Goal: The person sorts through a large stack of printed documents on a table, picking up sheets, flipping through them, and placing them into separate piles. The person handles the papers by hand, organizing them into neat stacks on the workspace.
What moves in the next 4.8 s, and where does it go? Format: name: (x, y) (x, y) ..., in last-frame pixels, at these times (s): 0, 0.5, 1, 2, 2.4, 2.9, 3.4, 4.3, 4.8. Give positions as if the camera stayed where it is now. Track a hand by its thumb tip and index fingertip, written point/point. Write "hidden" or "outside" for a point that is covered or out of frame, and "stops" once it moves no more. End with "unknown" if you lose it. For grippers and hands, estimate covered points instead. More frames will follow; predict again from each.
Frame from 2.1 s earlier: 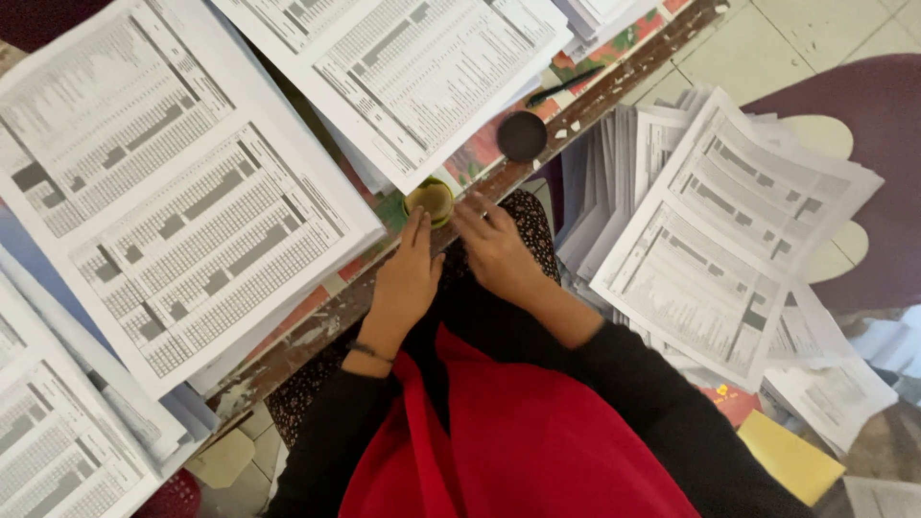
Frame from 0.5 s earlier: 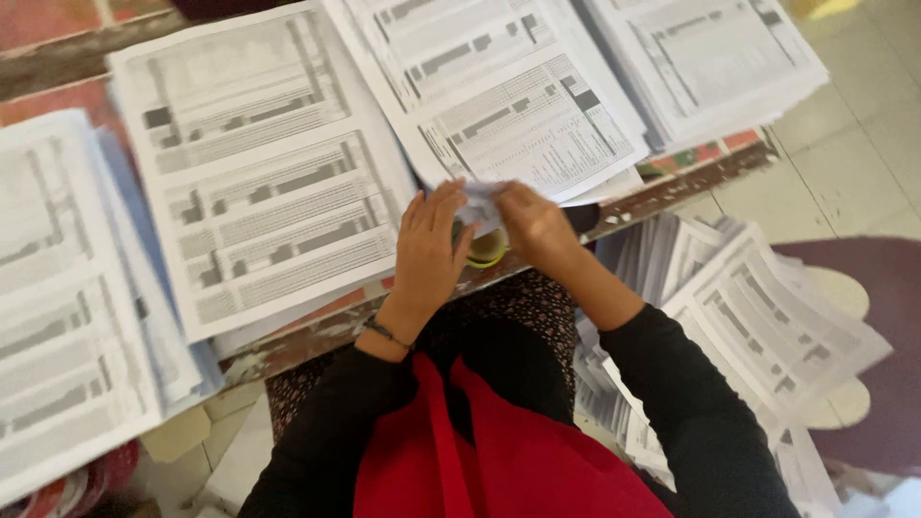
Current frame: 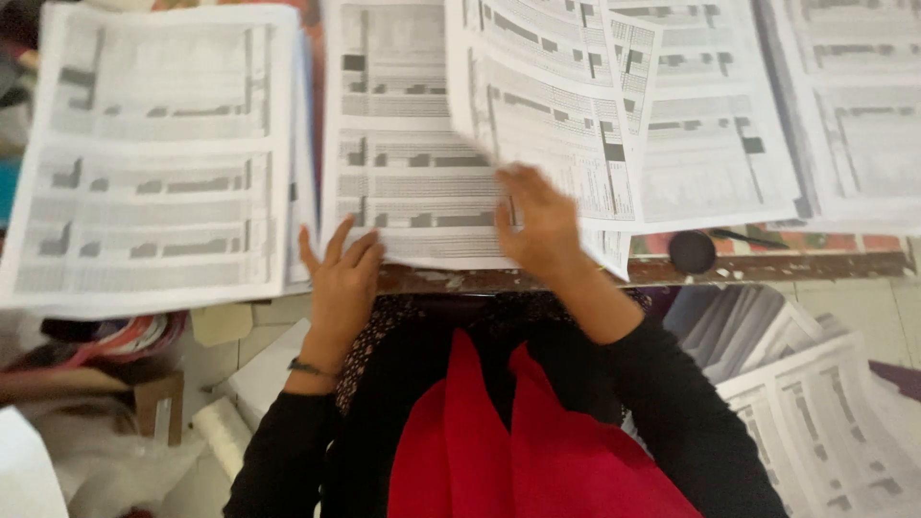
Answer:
set of printed sheets: (544, 94) (449, 139) (599, 89) (426, 165) (415, 177) (409, 185) (407, 185) (416, 177) (384, 224)
left hand: (381, 256)/(385, 248) (273, 317)/(226, 257) (335, 267)/(335, 237) (330, 297)/(347, 287) (334, 300)/(356, 295) (353, 302)/(358, 298) (360, 310)/(360, 305) (325, 299)/(347, 291) (315, 291)/(311, 272)
right hand: (498, 202)/(495, 177) (472, 180)/(493, 188) (647, 61)/(671, 68) (412, 314)/(412, 304) (377, 337)/(388, 306) (378, 326)/(382, 316) (375, 298)/(395, 318) (391, 318)/(394, 311) (486, 275)/(508, 250)

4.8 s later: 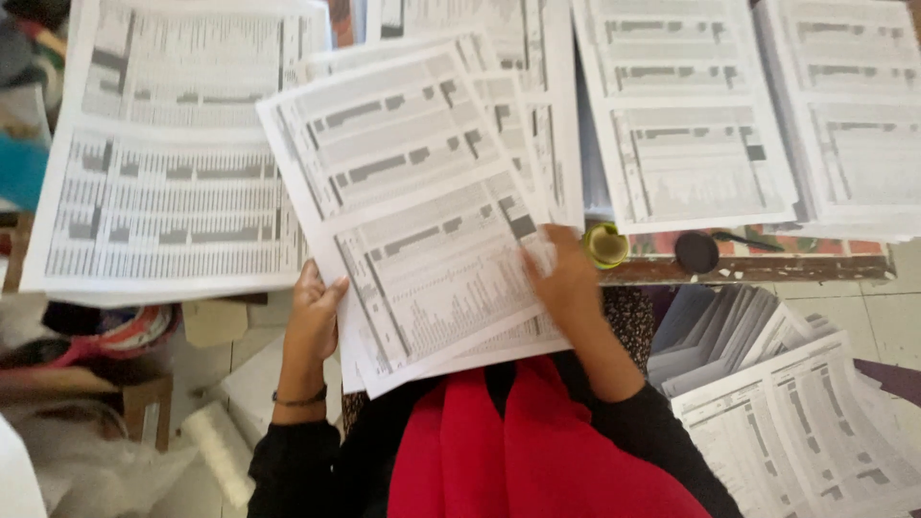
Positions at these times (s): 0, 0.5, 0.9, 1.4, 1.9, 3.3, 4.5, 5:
set of printed sheets: (414, 209) (421, 200) (424, 200) (435, 126) (517, 50) (469, 86) (495, 145) (781, 262)
left hand: (346, 273)/(341, 255) (358, 270)/(335, 239) (361, 264)/(348, 250) (349, 230)/(302, 181) (393, 65)/outside (395, 195)/(386, 157) (463, 279)/(457, 268) (564, 309)/(577, 280)
right hand: (516, 258)/(536, 235) (555, 262)/(567, 251) (541, 270)/(538, 254) (580, 239)/(585, 207) (674, 115)/(719, 77) (582, 220)/(579, 204) (565, 295)/(568, 272) (712, 402)/(716, 405)

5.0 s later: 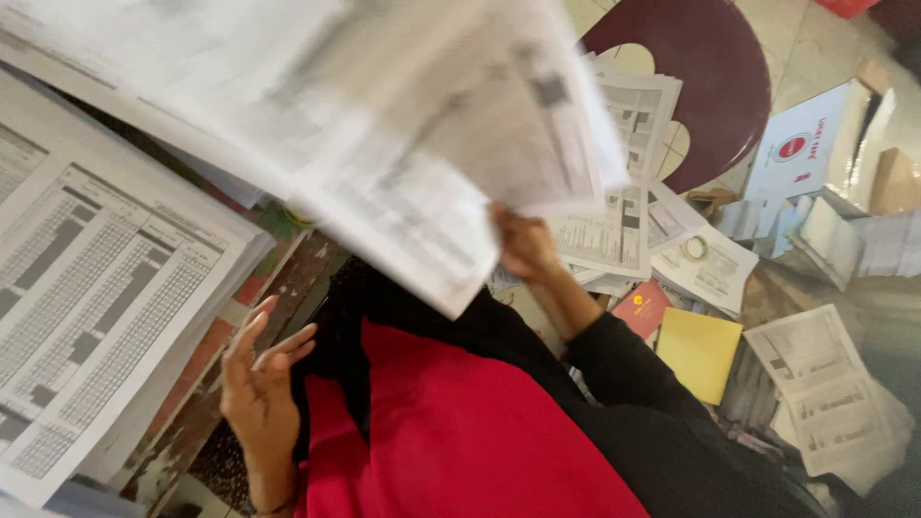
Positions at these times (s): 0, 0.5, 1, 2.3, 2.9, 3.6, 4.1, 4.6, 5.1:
set of printed sheets: (389, 108) (584, 157) (533, 160) stops
left hand: (279, 359)/(263, 320) (268, 340)/(276, 323) (298, 311)/(288, 284) (322, 264)/(309, 226) (319, 199)/(277, 160) (268, 207)/(218, 177) (121, 460)/(107, 451) outside outside
right hand: (501, 224)/(504, 223) (604, 243)/(620, 230) (655, 215)/(708, 215) (360, 89)/(351, 87) outside (300, 144)/(279, 138) (138, 267)/(100, 266) (133, 387)/(150, 392) (70, 252)/(96, 241)

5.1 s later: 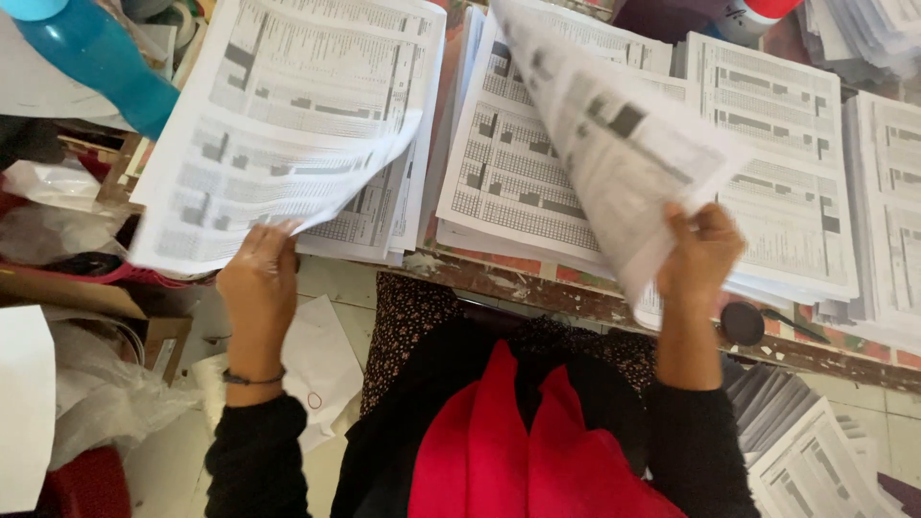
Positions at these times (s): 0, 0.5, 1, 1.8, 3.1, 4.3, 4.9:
set of printed sheets: (619, 144) (596, 139) (554, 229) (530, 231) (680, 98) (643, 120) (563, 233)
left hand: (300, 238)/(309, 228) (563, 335)/(562, 305) (420, 276)/(424, 271) (412, 273)/(403, 263) (546, 91)/(525, 42) (517, 147)/(514, 137) (454, 251)/(442, 219)
right hand: (666, 202)/(684, 214) (634, 248)/(627, 237) (470, 361)/(467, 355) (613, 296)/(615, 289) (792, 181)/(859, 148) (658, 229)/(655, 229) (638, 307)/(632, 283)

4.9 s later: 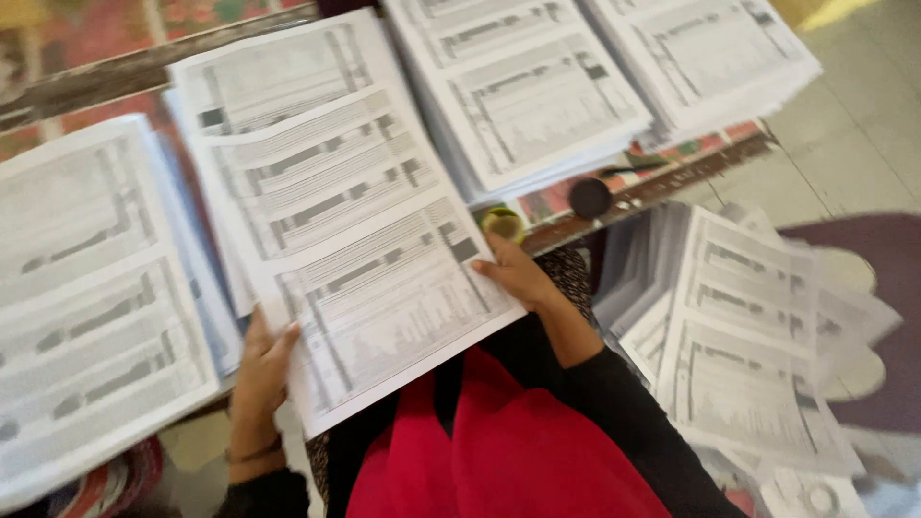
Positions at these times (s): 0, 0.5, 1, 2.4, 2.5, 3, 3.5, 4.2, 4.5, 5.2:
set of printed sheets: (360, 252) (489, 173) (857, 309) (744, 298) stops
set of printed sheets: (701, 36) (701, 36) (701, 36) (701, 36) (701, 36) outside (539, 60) (358, 126) (345, 154) (384, 16)
left hand: (293, 324)/(269, 301) (413, 281)/(389, 228) (513, 289)/(528, 281) (496, 270)/(501, 240) (504, 271)/(505, 238) (518, 212)/(509, 163) (518, 193)/(504, 162) (318, 280)/(323, 277) (240, 357)/(159, 321) (270, 318)/(267, 297)
right hand: (473, 264)/(464, 241) (526, 315)/(523, 284) (736, 394)/(761, 402) (622, 148)/(631, 134) (666, 132)/(686, 84) (729, 68)/(727, 51) (540, 164)/(531, 160) (350, 274)/(334, 253) (360, 221)/(367, 234) (449, 51)/(461, 79)

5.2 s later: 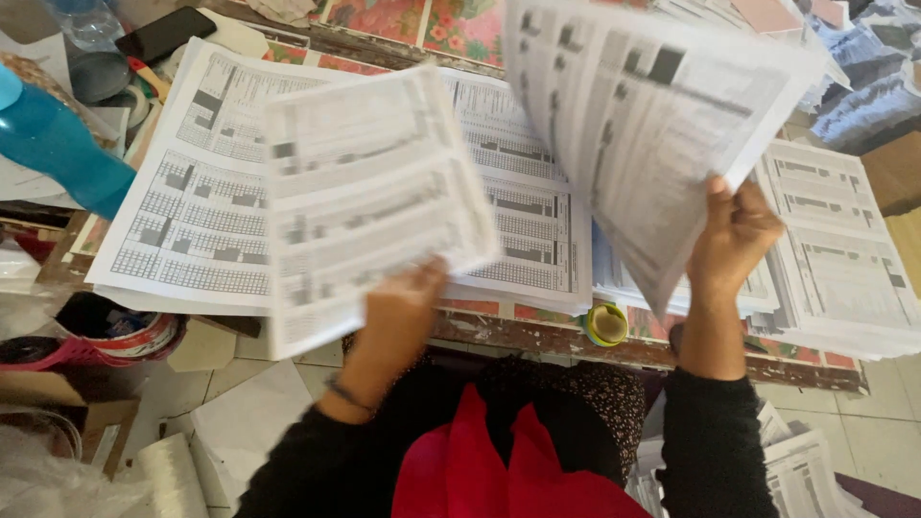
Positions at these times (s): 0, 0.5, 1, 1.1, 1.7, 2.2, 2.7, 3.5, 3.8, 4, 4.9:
set of printed sheets: (648, 129) (526, 222) (511, 240) (507, 245) (487, 268) (485, 266) (488, 263) (484, 270) (484, 272) (484, 273) (537, 198)
left hand: (431, 289)/(443, 272) (386, 311)/(383, 303) (401, 313)/(399, 310) (396, 310)/(407, 318) (402, 327)/(373, 297) (402, 305)/(389, 290) (411, 310)/(383, 278) (403, 307)/(372, 283) (410, 309)/(373, 287) (404, 302)/(401, 287) (440, 261)/(434, 243)
right hand: (714, 181)/(705, 203) (478, 327)/(479, 327) (483, 340)/(474, 330) (465, 354)/(457, 350) (581, 332)/(607, 319) (566, 351)/(562, 330) (566, 341)/(558, 330) (577, 333)/(559, 328) (569, 334)/(556, 325) (570, 333)/(556, 322) (611, 311)/(615, 292)

